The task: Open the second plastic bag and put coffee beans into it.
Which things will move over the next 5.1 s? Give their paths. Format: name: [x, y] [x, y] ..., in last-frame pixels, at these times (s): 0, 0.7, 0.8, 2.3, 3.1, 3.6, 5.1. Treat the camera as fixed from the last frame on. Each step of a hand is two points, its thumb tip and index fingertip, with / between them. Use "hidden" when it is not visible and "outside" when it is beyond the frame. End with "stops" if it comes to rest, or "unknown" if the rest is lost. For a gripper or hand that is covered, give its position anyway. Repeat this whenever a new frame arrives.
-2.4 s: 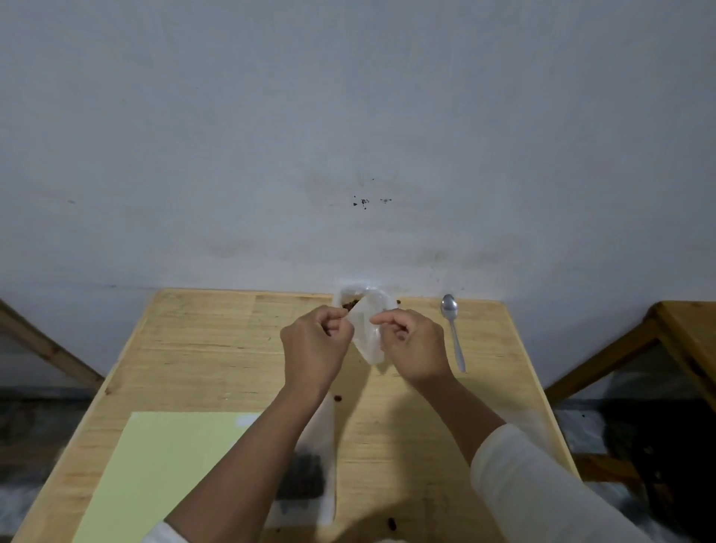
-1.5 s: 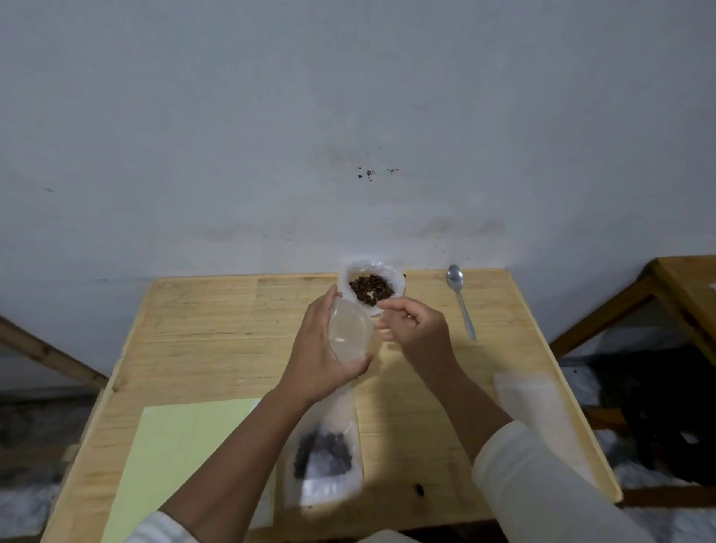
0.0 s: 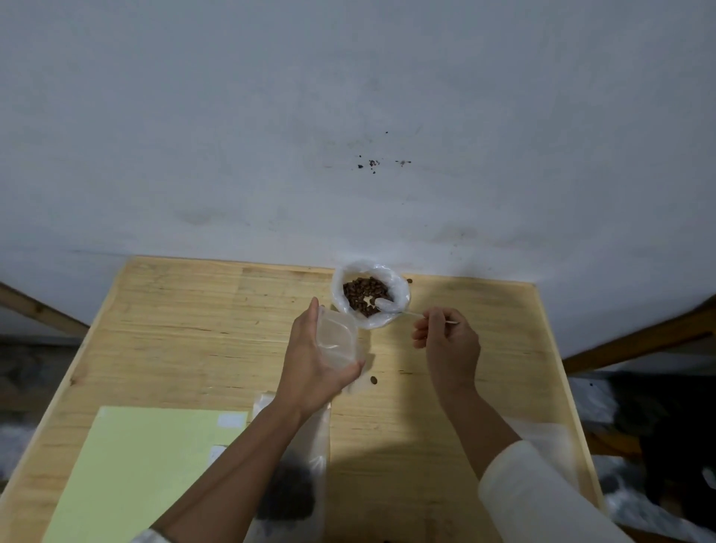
translucent zip plastic bag: [339, 339] [348, 332] [349, 331] [348, 328] [345, 332] [338, 335] [427, 360]
metal spoon: [412, 313] [413, 297] [411, 297] [419, 294] [411, 287] [385, 313] [474, 317]
left hand: [372, 359]/[316, 293] [378, 347]/[323, 287] [379, 345]/[323, 285] [377, 340]/[321, 281] [374, 342]/[317, 284] [365, 343]/[311, 277] [464, 380]/[387, 297]
right hand: [436, 309]/[421, 316] [443, 296]/[427, 296] [442, 293]/[426, 293] [457, 281]/[437, 292] [443, 284]/[431, 286] [404, 312]/[401, 305] [424, 334]/[421, 336]

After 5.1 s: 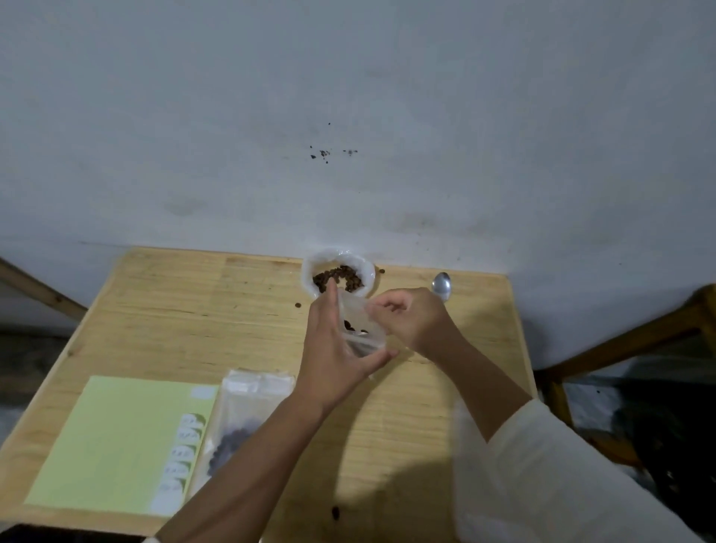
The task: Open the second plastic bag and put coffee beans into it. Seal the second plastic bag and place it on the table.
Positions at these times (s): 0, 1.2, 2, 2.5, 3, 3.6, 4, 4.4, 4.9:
translucent zip plastic bag: [361, 328] [205, 437] [207, 450] [245, 446] stops
translucent zip plastic bag: [475, 476] [475, 476] [475, 476] [475, 476] [475, 476] [475, 476] [494, 480] [497, 480] [489, 463]
left hand: [399, 350]/[333, 274] [200, 360]/[194, 365] [208, 375]/[206, 370] [230, 428]/[231, 397] [237, 422]/[241, 391] [417, 469]/[423, 471] [469, 450]/[458, 438] [473, 428]/[472, 411] [457, 390]/[464, 385]
right hand: [364, 307]/[364, 310] [256, 369]/[253, 368] [235, 414]/[234, 409] [264, 417]/[271, 409] [253, 437]/[266, 430] [475, 460]/[491, 429] [493, 479]/[514, 443] [491, 486]/[513, 449] [522, 408]/[524, 402]

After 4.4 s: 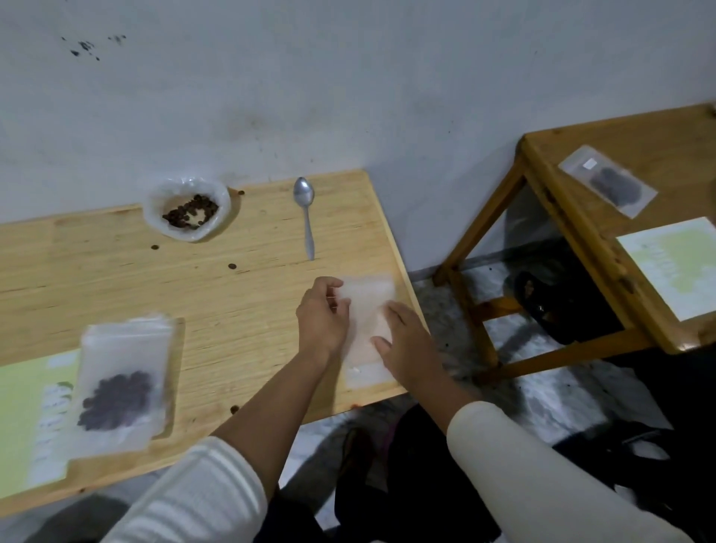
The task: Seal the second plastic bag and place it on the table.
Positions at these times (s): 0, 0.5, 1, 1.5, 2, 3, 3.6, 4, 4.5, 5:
translucent zip plastic bag: [367, 328] [330, 302] [154, 234] [1, 217] [35, 239] [77, 225] [98, 233] [98, 229] [92, 228] [87, 220]
metal spoon: [307, 216] [307, 216] [307, 216] [307, 216] [307, 216] [307, 216] [307, 216] [297, 206] [189, 185] [219, 207]
left hand: [343, 297]/[340, 284] [303, 259]/[307, 251] [178, 236]/[170, 209] [51, 217]/[59, 207] [76, 221]/[85, 206] [169, 271]/[86, 169] [169, 251]/[98, 208] [166, 242]/[93, 214] [162, 242]/[92, 210] [157, 242]/[95, 206]
right hand: [374, 341]/[387, 306] [360, 255]/[359, 248] [187, 224]/[182, 222] [59, 229]/[63, 231] [88, 228]/[71, 222] [127, 215]/[111, 204] [287, 225]/[288, 218] [300, 226]/[305, 226] [184, 200]/[178, 196] [230, 201]/[218, 202]

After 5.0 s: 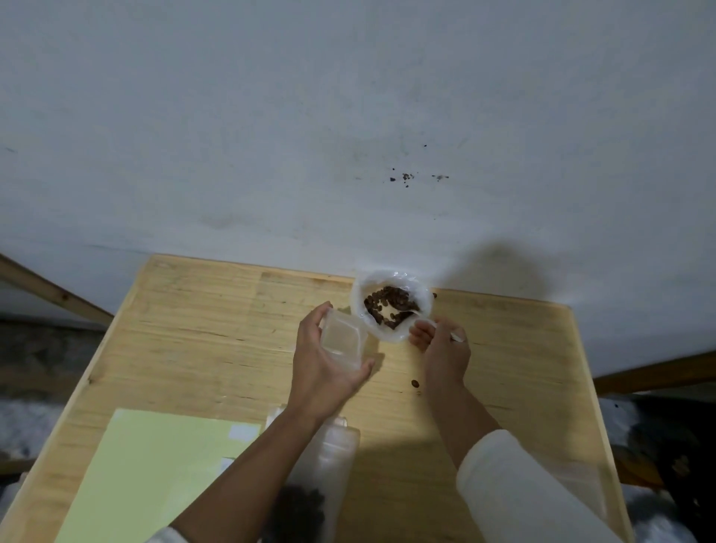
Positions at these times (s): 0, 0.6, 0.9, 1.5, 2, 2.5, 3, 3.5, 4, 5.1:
translucent zip plastic bag: [342, 340] [353, 331] [352, 330] [349, 327] [351, 326] [350, 324] [350, 326] [365, 329] [394, 358] [425, 508]
metal spoon: [425, 320] [429, 311] [441, 320] [426, 308] [423, 296] [430, 308] [439, 308] [412, 355] [523, 375] [515, 407]
left hand: [380, 364]/[331, 303] [387, 349]/[339, 292] [387, 350]/[338, 292] [385, 348]/[337, 291] [386, 346]/[338, 289] [384, 344]/[337, 289] [384, 347]/[337, 290] [396, 343]/[344, 282] [427, 373]/[371, 312] [383, 410]/[376, 394]
right hand: [443, 323]/[431, 319] [464, 304]/[441, 310] [480, 313]/[455, 318] [452, 307]/[442, 311] [460, 284]/[435, 292] [452, 312]/[434, 316] [472, 309]/[452, 307] [434, 355]/[429, 345] [513, 393]/[513, 390] [433, 412]/[433, 432]

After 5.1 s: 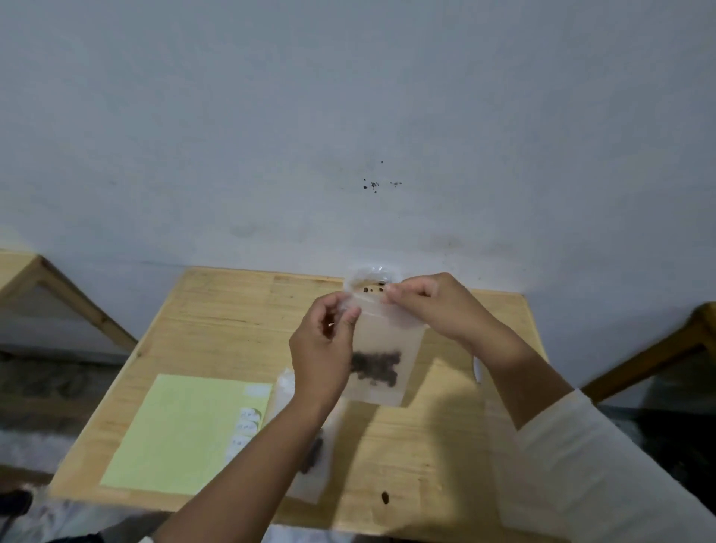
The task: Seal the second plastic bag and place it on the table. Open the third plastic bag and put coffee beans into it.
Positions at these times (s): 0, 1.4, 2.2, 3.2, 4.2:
translucent zip plastic bag: [380, 353] [280, 445] [307, 435] stops
translucent zip plastic bag: [520, 476] [520, 476] [520, 476] [520, 476] [519, 457]
left hand: [355, 306]/[351, 297] [278, 384]/[278, 382] [289, 421]/[287, 400] [452, 432]/[450, 418] [497, 395]/[508, 396]
right hand: [383, 294]/[382, 304] [282, 403]/[287, 384] [322, 411]/[331, 396] [511, 441]/[523, 412] [530, 413]/[541, 384]

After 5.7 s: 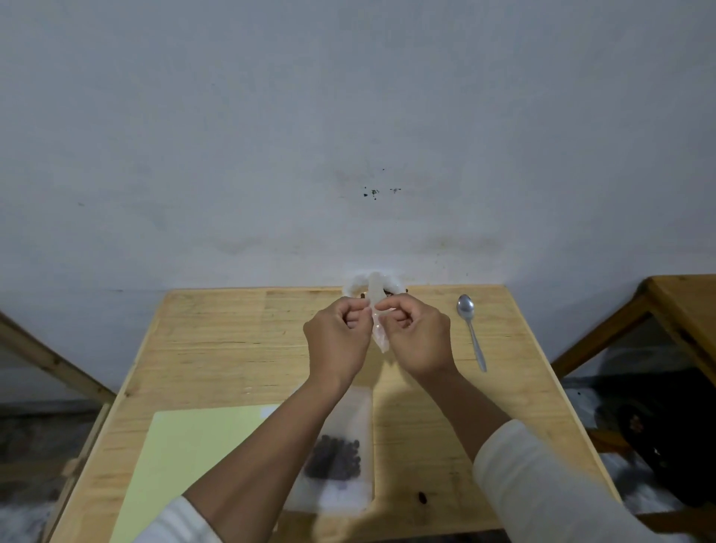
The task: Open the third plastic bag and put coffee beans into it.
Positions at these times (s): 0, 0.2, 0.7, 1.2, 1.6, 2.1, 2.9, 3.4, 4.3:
translucent zip plastic bag: [378, 316] [364, 314] [356, 336] [354, 319] [375, 311] [365, 313] [368, 297] stops
metal spoon: [472, 330] [472, 330] [472, 330] [472, 330] [470, 323] [450, 295] [410, 305] [414, 298] [419, 297]
left hand: [365, 307]/[368, 301] [337, 310]/[343, 304] [383, 370]/[344, 281] [380, 338]/[341, 291] [397, 327]/[355, 290] [390, 320]/[349, 288] [391, 308]/[368, 281] stops
right hand: [386, 315]/[375, 307] [393, 317]/[377, 310] [369, 330]/[353, 320] [452, 321]/[443, 315] [479, 346]/[481, 334] [457, 305]/[454, 300] [429, 300]/[419, 301] [431, 294]/[419, 293] [445, 284]/[429, 288]

